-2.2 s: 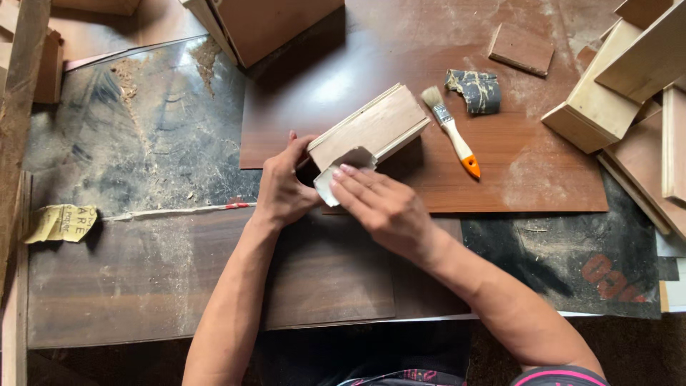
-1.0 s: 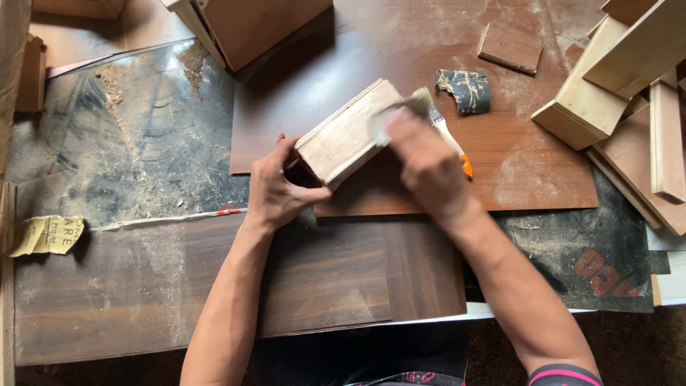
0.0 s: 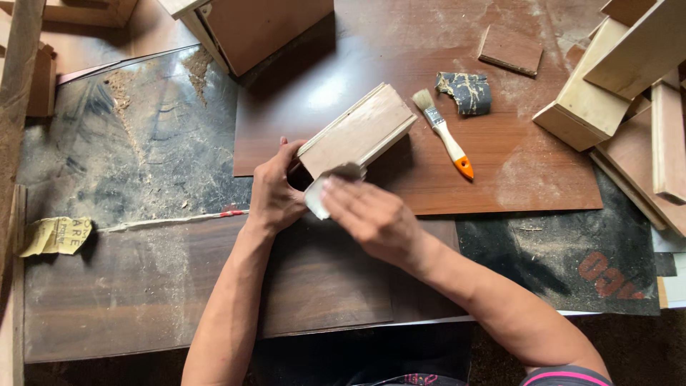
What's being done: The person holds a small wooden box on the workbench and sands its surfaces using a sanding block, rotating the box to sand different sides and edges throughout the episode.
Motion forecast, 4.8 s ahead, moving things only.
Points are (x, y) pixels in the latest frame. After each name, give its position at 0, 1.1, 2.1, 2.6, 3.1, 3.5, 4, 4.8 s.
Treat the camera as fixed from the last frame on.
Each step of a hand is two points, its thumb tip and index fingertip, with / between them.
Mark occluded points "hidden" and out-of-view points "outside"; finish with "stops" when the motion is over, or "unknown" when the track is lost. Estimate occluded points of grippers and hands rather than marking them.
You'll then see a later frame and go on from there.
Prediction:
pale folded sandpaper: (330, 189) (382, 135) (412, 122) (424, 116) (369, 142) (376, 140) (338, 167) (383, 134)
left hand: (334, 185)/(309, 141) (332, 193)/(304, 142) (345, 201)/(322, 146) (343, 205)/(317, 143) (343, 198)/(318, 146) (336, 193)/(314, 139) (339, 200)/(317, 144) (337, 200)/(314, 146)
right hand: (347, 192)/(335, 181) (383, 149)/(369, 142) (360, 178)/(390, 127) (368, 168)/(385, 124) (349, 184)/(355, 140) (348, 192)/(355, 137) (338, 219)/(338, 157) (345, 194)/(364, 126)

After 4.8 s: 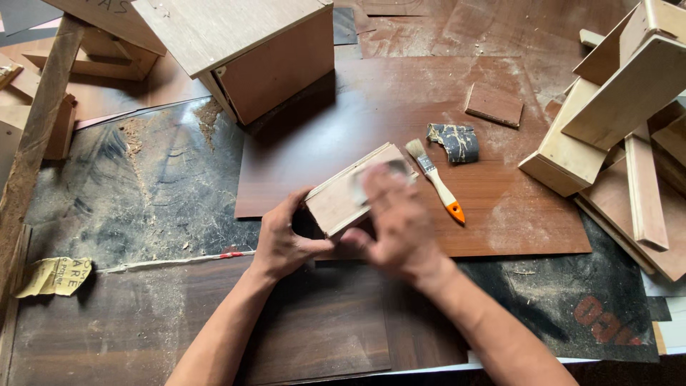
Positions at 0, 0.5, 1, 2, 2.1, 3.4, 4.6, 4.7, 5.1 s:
small plywood box: (358, 189) (360, 188) (361, 188) (358, 181) (358, 181) (363, 184) (369, 204) (375, 202) (375, 203)
pale folded sandpaper: (379, 181) (358, 197) (354, 201) (333, 223) (340, 214) (328, 222) (401, 157) (375, 176) (415, 155)
left hand: (335, 242)/(314, 189) (333, 243)/(314, 190) (334, 243)/(314, 189) (334, 232)/(315, 188) (335, 236)/(315, 188) (340, 237)/(316, 188) (354, 249)/(291, 175) (355, 251)/(286, 177) (355, 248)/(285, 177)
right hand: (343, 237)/(362, 172) (338, 254)/(347, 189) (336, 261)/(344, 192) (338, 269)/(335, 207) (341, 262)/(336, 204) (327, 276)/(328, 211) (361, 206)/(378, 159) (345, 228)/(365, 167) (373, 196)/(394, 150)

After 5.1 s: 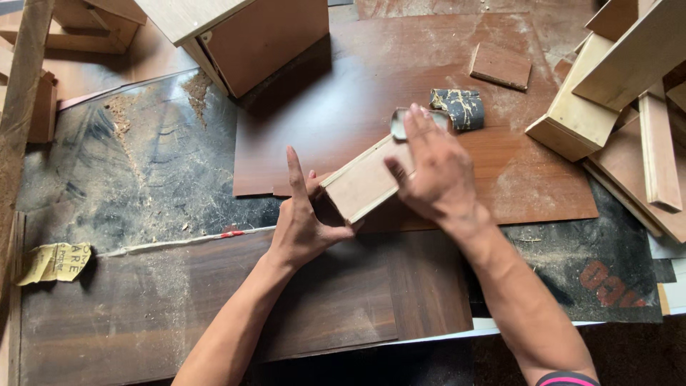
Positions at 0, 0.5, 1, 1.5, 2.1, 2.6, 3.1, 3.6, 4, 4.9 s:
pale folded sandpaper: (418, 122) (409, 131) (417, 134) (390, 140) (347, 178) (345, 179) (344, 187) (335, 193) (337, 190) (371, 146)
right hand: (375, 167)/(396, 118) (363, 179)/(388, 125) (370, 175)/(393, 128) (349, 192)/(376, 134) (336, 231)/(347, 162) (330, 238)/(343, 162) (339, 245)/(344, 170) (332, 247)/(339, 173) (335, 237)/(344, 164) (347, 198)/(361, 136)

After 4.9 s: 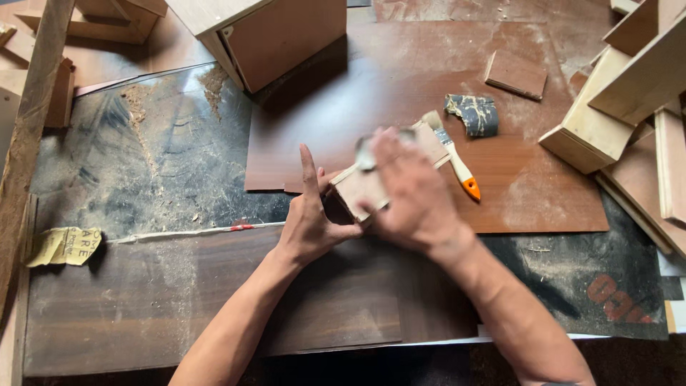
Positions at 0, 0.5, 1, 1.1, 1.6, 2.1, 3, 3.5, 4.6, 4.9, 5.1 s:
small plywood box: (386, 174) (386, 179) (389, 178) (396, 172) (395, 170) (382, 162) (381, 163) (380, 164) (372, 161) stops
pale folded sandpaper: (384, 148) (413, 129) (392, 147) (359, 175) (350, 185) (368, 174) (385, 183) (408, 163) (430, 144) (384, 176) (394, 171)
left hand: (363, 226)/(295, 149) (366, 227)/(296, 150) (364, 228)/(296, 148) (366, 232)/(295, 150) (366, 232)/(293, 147) (365, 224)/(288, 145) (359, 221)/(304, 143) (354, 221)/(332, 166) (350, 214)/(326, 162) stops
right hand: (358, 199)/(374, 138) (374, 183)/(399, 124) (363, 200)/(382, 138) (353, 225)/(362, 155) (352, 223)/(362, 161) (359, 218)/(372, 156) (411, 211)/(391, 169) (426, 193)/(405, 166) (421, 182)/(407, 156) (409, 200)/(386, 170) (411, 195)/(395, 161)

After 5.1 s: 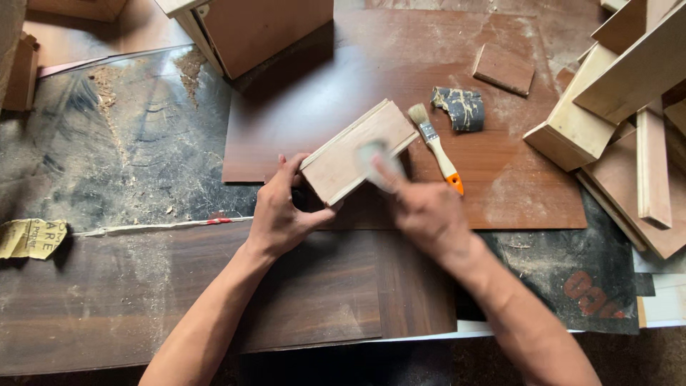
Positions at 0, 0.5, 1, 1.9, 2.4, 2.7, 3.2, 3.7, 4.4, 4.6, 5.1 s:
pale folded sandpaper: (378, 164) (352, 180) (378, 153) (376, 152) (344, 194) (405, 134) (389, 143) (366, 166) (383, 143) (345, 196) (370, 172)
right hand: (396, 189)/(379, 154) (383, 201)/(357, 171) (386, 192)/(359, 165) (387, 185)/(363, 157) (383, 195)/(355, 169) (404, 167)/(385, 139) (399, 175)/(374, 148) (390, 188)/(361, 158) (393, 169)/(373, 144) (378, 204)/(348, 177) (392, 191)/(369, 159)

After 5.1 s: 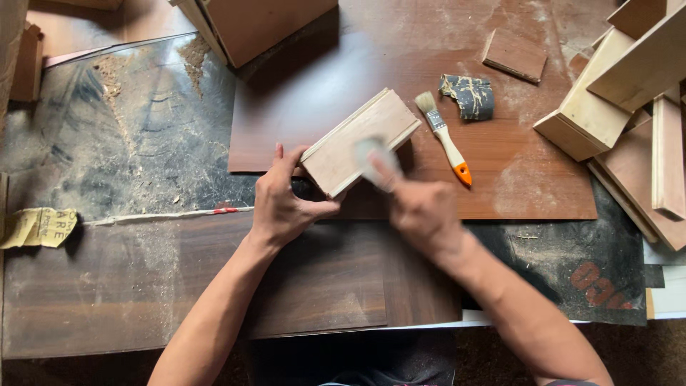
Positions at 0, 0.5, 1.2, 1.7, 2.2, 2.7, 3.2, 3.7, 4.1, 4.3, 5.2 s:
small plywood box: (360, 143) (363, 139) (357, 141) (360, 141) (360, 139) (361, 141) (360, 140) (360, 137) (342, 132) (357, 154) (365, 175)
pale folded sandpaper: (376, 162) (332, 194) (413, 120) (378, 150) (348, 182) (344, 185) (342, 184) (335, 186) (449, 105) (439, 111) (436, 128)
paintbrush with orange-tipped handle: (444, 137) (444, 137) (444, 137) (433, 140) (430, 145) (430, 145) (430, 145) (430, 145) (441, 143) (455, 121) (455, 121)
left hand: (336, 203)/(309, 147) (340, 198)/(315, 150) (335, 200)/(309, 145) (335, 197)/(314, 146) (335, 200)/(308, 145) (335, 199)/(311, 147) (333, 199)/(308, 146) (335, 198)/(308, 144) (345, 198)/(301, 142) (351, 223)/(328, 161) (335, 203)/(307, 152)
right hand: (399, 181)/(375, 148) (376, 198)/(345, 173) (409, 159)/(393, 126) (407, 175)/(376, 144) (381, 195)/(356, 164) (389, 186)/(354, 165) (375, 193)/(350, 168) (372, 195)/(348, 172) (439, 126)/(443, 107) (439, 128)/(446, 115) (439, 140)/(444, 119)

